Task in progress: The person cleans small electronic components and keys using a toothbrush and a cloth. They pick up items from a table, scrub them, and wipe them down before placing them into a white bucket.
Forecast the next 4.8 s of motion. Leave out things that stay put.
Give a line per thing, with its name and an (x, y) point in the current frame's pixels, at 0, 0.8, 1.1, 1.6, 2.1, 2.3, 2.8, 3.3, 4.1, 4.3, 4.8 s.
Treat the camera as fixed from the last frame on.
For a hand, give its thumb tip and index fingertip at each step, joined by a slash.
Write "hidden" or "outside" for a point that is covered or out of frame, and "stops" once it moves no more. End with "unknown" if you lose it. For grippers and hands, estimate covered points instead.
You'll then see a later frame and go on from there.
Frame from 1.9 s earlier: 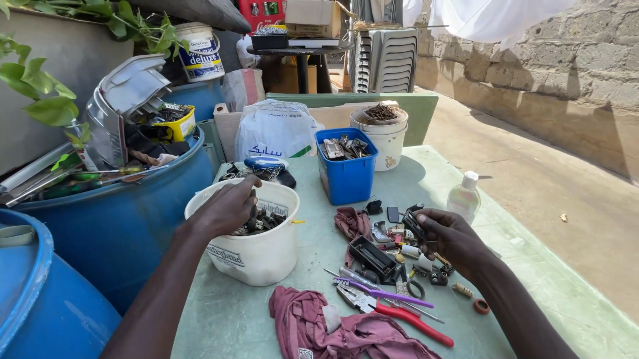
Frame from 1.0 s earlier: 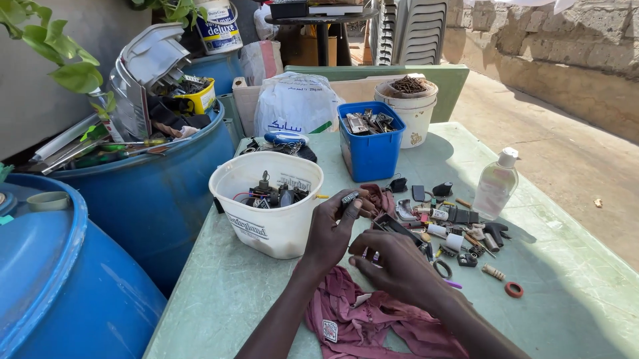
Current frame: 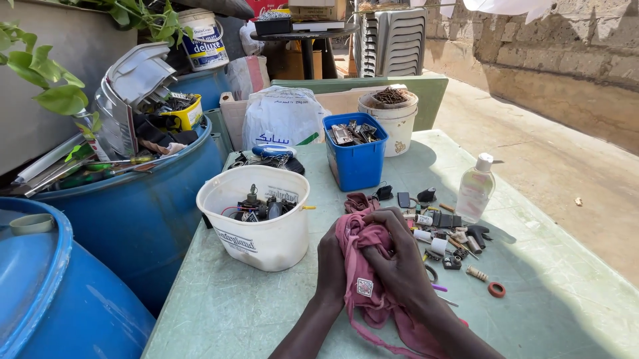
small black plastic electronic component: hidden hidden (368, 232) (360, 227) (358, 226) (355, 225) (355, 225) (357, 224) (355, 220) (354, 219) (390, 248)
large pink cloth with white tags: (371, 274) (388, 278) (398, 275) (407, 273) (413, 281) (411, 281) (409, 280) (404, 280) (400, 280) (403, 303) (377, 304)
left hand: (358, 234)/(362, 228) (371, 234)/(375, 243) (366, 236)/(376, 216) (365, 227)/(371, 208) (368, 229)/(366, 204) (366, 227)/(365, 203) (366, 228)/(374, 214) (364, 230)/(376, 211) (371, 237)/(374, 219) (358, 220)/(368, 203) (388, 253)/(395, 233)
right hand: (364, 242)/(363, 223) (380, 223)/(390, 232) (397, 218)/(398, 226) (416, 215)/(411, 204) (392, 218)/(393, 227) (392, 219)/(392, 229) (391, 220)/(389, 230) (394, 216)/(390, 217) (378, 219)/(379, 224) (353, 249)/(346, 228) (468, 248)/(461, 245)

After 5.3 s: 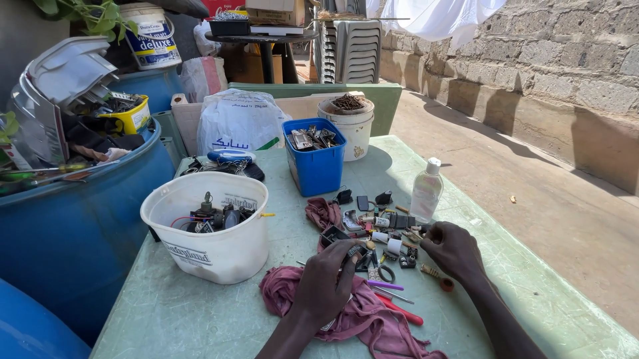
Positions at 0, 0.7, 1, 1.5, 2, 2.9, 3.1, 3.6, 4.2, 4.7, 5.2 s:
small black plastic electronic component: (354, 253) (367, 285) (338, 225) (315, 231) (314, 236) (314, 242) stops
thin metal pick with brown handle: (416, 235) (399, 293) (385, 213) (335, 229) (340, 233) (339, 245) (339, 244) (338, 226) stops
left hand: (355, 256)/(361, 239) (386, 279)/(391, 285) (343, 223)/(344, 221) (316, 233)/(325, 234) stops
right hand: (425, 243)/(430, 246) (401, 300)/(398, 280) (373, 221)/(367, 216) (324, 235)/(320, 229) (327, 236)/(321, 229) (324, 243)/(320, 241) (323, 243)/(319, 241) (345, 216)/(341, 217) (342, 220)/(336, 219) (333, 229)/(330, 227) (346, 229)/(338, 219)

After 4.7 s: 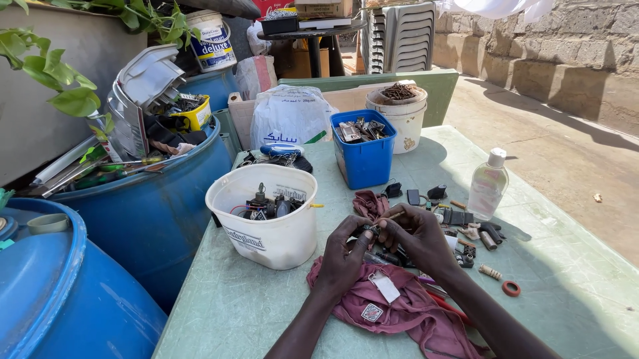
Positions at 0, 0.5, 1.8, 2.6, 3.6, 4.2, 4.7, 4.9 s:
small black plastic electronic component: (364, 229) (365, 230) (365, 236) (366, 236) (365, 234) (367, 231) (317, 198) (270, 176)
thin metal pick with brown handle: (386, 218) (384, 218) (385, 232) (383, 231) (387, 228) (390, 224) hidden hidden
left hand: (366, 228)/(375, 227) (364, 228)/(374, 227) (371, 235)/(377, 231) (372, 236)/(381, 230) (371, 234)/(380, 228) (367, 235)/(377, 226) (305, 181)/(327, 198) (256, 159)/(272, 149)
right hand: (381, 221)/(377, 219) (394, 221)/(386, 211) (379, 234)/(378, 237) (376, 234)/(381, 238) (377, 230)/(374, 234) (380, 227)/(376, 224) (444, 184)/(432, 194) (459, 183)/(451, 196)

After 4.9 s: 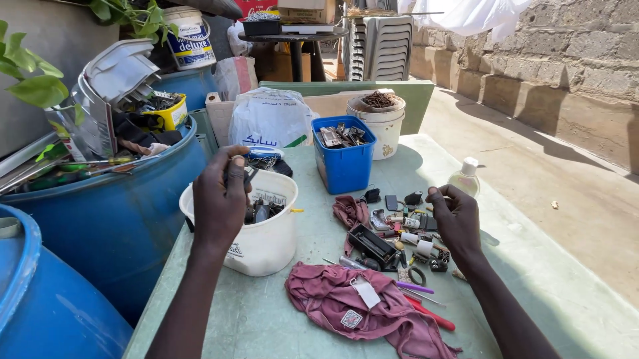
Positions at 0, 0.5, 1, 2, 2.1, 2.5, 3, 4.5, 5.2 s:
small black plastic electronic component: (247, 177) (244, 193) (242, 205) stops
black ring: (417, 276) (417, 276) (417, 276) (420, 254) (434, 249) (487, 229) hidden (490, 234) hidden
left hand: (233, 160)/(249, 151) (256, 183)/(261, 165) (362, 260)/(364, 256) (410, 229)/(411, 226) (413, 237)/(415, 221) (397, 258)/(389, 253) (387, 221)/(394, 217) (394, 236)/(401, 227) (391, 206)/(400, 191)
right hand: (433, 188)/(425, 200) (418, 198)/(410, 205) (385, 228)/(384, 232) (404, 225)/(404, 231) (412, 221)/(410, 224) (493, 198)/(483, 211) (465, 209)/(470, 223) (492, 201)/(488, 222) (429, 207)/(414, 210)

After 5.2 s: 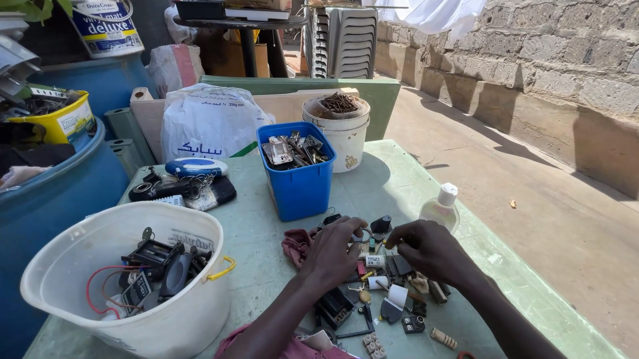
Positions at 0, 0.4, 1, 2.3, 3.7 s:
left hand: (355, 243)/(366, 223) (346, 236)/(359, 211) (382, 233)/(386, 226) (341, 278)/(352, 259) (309, 256)/(309, 250)
right hand: (401, 243)/(383, 245) (383, 245)/(370, 237) (382, 232)/(377, 245) (217, 186)/(210, 195) (312, 224)/(314, 228)

